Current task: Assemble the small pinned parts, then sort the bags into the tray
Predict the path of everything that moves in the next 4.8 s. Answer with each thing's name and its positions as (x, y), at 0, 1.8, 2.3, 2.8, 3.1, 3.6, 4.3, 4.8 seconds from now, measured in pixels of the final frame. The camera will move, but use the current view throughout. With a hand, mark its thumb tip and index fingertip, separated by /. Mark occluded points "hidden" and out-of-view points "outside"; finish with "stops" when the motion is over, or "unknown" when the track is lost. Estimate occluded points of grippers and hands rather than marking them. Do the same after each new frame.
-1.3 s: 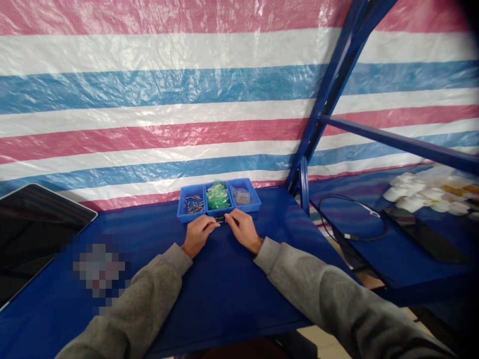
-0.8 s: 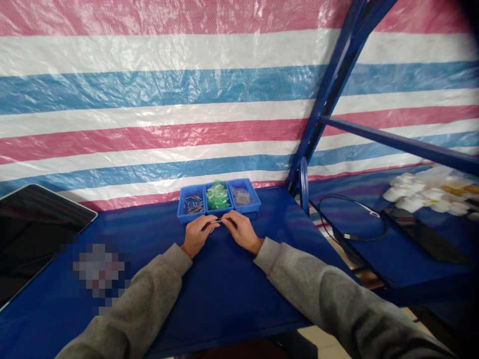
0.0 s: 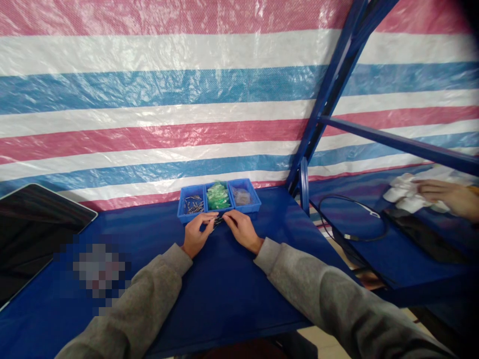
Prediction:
small black and metal pin: (219, 214) (196, 204) hidden hidden hidden hidden hidden hidden
left hand: (214, 223)/(216, 220) (196, 209)/(196, 204) (212, 224)/(214, 220) (220, 228)/(218, 225) (220, 227)/(218, 227) (213, 220)/(214, 222) stops

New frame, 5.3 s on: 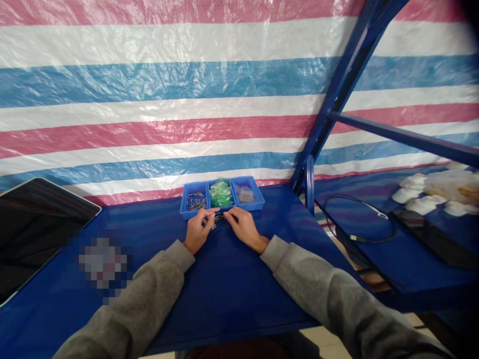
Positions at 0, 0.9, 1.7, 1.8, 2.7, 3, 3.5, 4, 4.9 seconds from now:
small black and metal pin: (221, 212) (222, 214) (221, 215) (221, 215) (223, 214) (223, 214) (222, 214) (221, 216) (200, 201)
left hand: (215, 217)/(216, 216) (217, 217)/(218, 216) (217, 218)/(219, 217) (217, 218)/(219, 216) (219, 218)/(216, 219) (218, 217)/(216, 218) (218, 217)/(219, 216) (215, 218)/(215, 219) (198, 205)/(199, 201)

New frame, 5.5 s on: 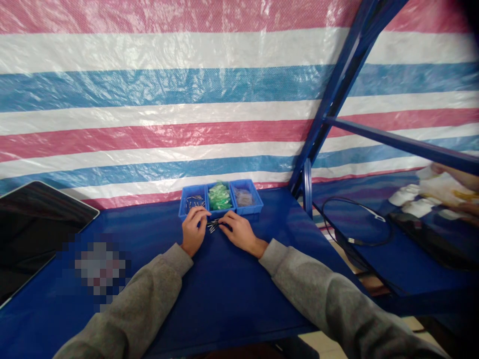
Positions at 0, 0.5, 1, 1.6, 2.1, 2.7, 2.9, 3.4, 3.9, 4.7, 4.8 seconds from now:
left hand: (205, 215)/(211, 216) (207, 217)/(213, 218) (216, 220)/(219, 216) (218, 224)/(219, 222) (219, 223)/(220, 221) (219, 224)/(221, 223) (219, 224)/(220, 223) (215, 220)/(216, 223) (215, 219)/(216, 218) (213, 222)/(216, 221) (213, 222)/(216, 221)
right hand: (222, 225)/(219, 224) (221, 229)/(220, 229) (229, 218)/(227, 222) (227, 219)/(224, 221) (226, 218)/(224, 221) (226, 217)/(226, 225) (226, 217)/(228, 228) (226, 218)/(224, 220) stops

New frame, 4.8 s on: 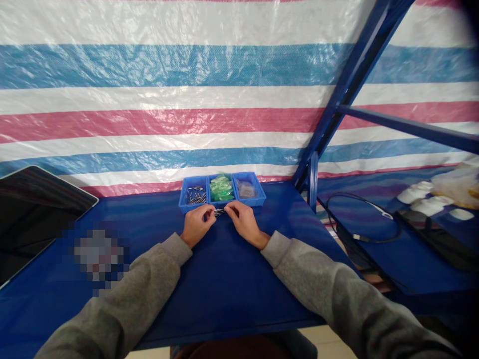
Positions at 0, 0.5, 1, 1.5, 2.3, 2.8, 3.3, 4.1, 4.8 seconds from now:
small black and metal pin: (219, 210) (221, 210) (219, 208) (218, 204) (220, 210) (220, 209) (197, 194) hidden hidden
left hand: (213, 214)/(216, 213) (216, 213)/(216, 212) (215, 211)/(215, 210) (210, 209)/(210, 208) (216, 212)/(217, 209) (215, 212)/(218, 209) (196, 198)/(195, 193) (212, 209)/(215, 206) (219, 213)/(220, 213)
right hand: (227, 208)/(225, 211) (228, 208)/(227, 213) (227, 209)/(224, 212) (227, 209)/(224, 213) (228, 209)/(224, 211) (227, 209)/(224, 214) (226, 211)/(224, 216) (221, 221)/(219, 220) (226, 212)/(224, 214)

